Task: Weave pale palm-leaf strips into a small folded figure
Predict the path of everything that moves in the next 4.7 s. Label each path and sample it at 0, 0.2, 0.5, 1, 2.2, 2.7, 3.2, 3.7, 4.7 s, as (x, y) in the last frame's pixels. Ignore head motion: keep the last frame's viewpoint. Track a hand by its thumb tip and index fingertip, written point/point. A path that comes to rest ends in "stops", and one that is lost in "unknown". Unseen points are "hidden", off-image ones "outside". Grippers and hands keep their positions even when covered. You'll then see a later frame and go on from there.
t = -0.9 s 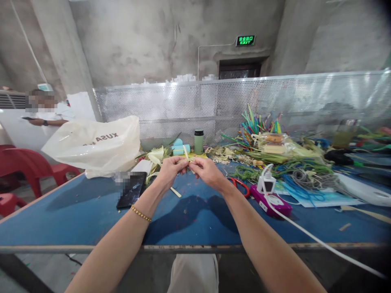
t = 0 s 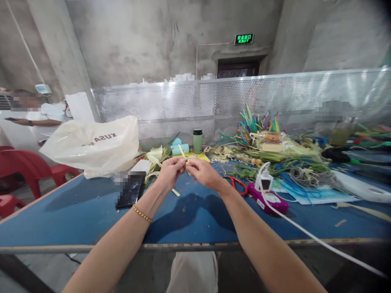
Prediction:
pale palm-leaf strip figure: (185, 160) (185, 160) (192, 162) (187, 161) (188, 161) (193, 163) (191, 160) stops
left hand: (188, 160)/(184, 166) (187, 159)/(184, 163) (193, 165)/(193, 164) (191, 162)/(190, 164) (191, 162)/(187, 165) (193, 168)/(193, 167) (187, 157)/(183, 155) unknown
right hand: (187, 168)/(189, 174) (186, 165)/(190, 172) (192, 154)/(195, 161) (189, 159)/(192, 160) (191, 156)/(198, 165) (195, 155)/(195, 160) (193, 157)/(195, 161) (192, 158)/(192, 161) (191, 156)/(191, 160)

